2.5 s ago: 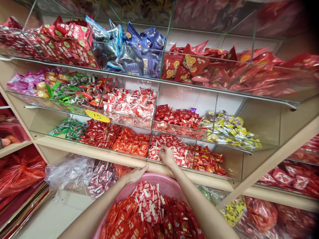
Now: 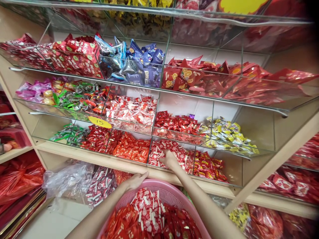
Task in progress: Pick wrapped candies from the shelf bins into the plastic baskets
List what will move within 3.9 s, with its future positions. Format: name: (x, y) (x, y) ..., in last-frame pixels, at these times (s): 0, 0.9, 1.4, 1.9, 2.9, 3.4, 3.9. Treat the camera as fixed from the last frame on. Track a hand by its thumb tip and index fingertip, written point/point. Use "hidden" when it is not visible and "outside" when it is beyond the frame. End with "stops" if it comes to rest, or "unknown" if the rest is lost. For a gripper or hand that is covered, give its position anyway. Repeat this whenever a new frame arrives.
pink plastic basket of candies: (152, 216) (152, 220) (152, 222) (152, 223) (151, 225) (151, 226) hidden
handful of red-and-white wrapped candies: hidden (162, 161) (165, 160) (159, 177) (158, 190) (162, 182) hidden
right hand: (162, 159)/(163, 157) (160, 162)/(160, 157) (157, 161)/(159, 157) (158, 177)/(156, 173) (152, 193)/(154, 192) (160, 187)/(158, 180) (156, 192)/(150, 189)

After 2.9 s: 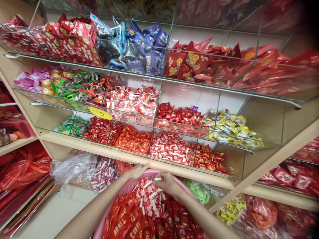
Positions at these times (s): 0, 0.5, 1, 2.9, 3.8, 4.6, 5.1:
handful of red-and-white wrapped candies: (159, 180) (162, 173) hidden hidden hidden hidden hidden
handful of red-and-white wrapped candies: hidden hidden hidden (157, 147) (163, 152) (145, 180) (158, 171)
right hand: (153, 182)/(154, 181) (160, 177)/(159, 170) (156, 181)/(150, 179) (155, 148)/(158, 142) (159, 149)/(163, 144) (142, 187)/(142, 179) (155, 169)/(156, 173)

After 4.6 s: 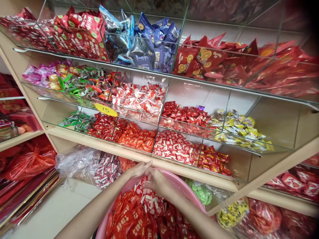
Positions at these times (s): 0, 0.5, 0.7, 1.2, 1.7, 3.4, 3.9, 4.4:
pink plastic basket of candies: (154, 210) (154, 209) (154, 209) (155, 205) (154, 200) (155, 201) (155, 204) (155, 208)
handful of red-and-white wrapped candies: (148, 178) (161, 169) (160, 170) hidden hidden hidden hidden hidden
left hand: (153, 161)/(148, 176) (154, 162)/(152, 168) stops
right hand: (144, 185)/(145, 176) (158, 168)/(159, 171) (158, 169)/(158, 173) (165, 148)/(162, 146) (159, 150)/(159, 155) (161, 151)/(157, 152) (158, 152)/(155, 153) (165, 158)/(160, 153)

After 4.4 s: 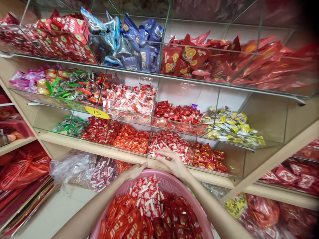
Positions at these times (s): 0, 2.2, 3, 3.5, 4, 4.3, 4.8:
pink plastic basket of candies: (151, 210) (151, 204) (152, 204) (152, 205) (152, 207) stops
handful of red-and-white wrapped candies: hidden (173, 152) (172, 150) (172, 148) (172, 146) (172, 145) (165, 183)
right hand: (158, 159)/(154, 154) (171, 153)/(174, 153) (171, 152)/(172, 148) unknown

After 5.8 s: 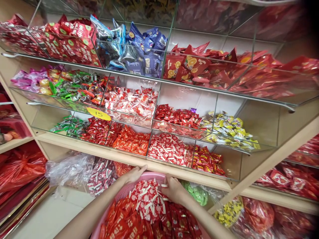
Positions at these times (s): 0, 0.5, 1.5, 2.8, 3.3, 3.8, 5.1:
handful of red-and-white wrapped candies: (164, 186) (161, 192) hidden hidden hidden hidden hidden
right hand: (164, 190)/(165, 185) (160, 191)/(162, 187) (163, 149)/(159, 149) (168, 156)/(165, 155) (167, 157)/(166, 157) (166, 156)/(166, 156) (175, 156)/(171, 157)

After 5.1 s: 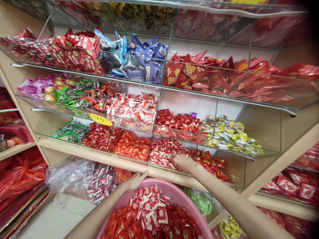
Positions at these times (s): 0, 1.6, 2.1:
right hand: (177, 161)/(173, 163) (171, 163)/(169, 162) (170, 163)/(167, 161)

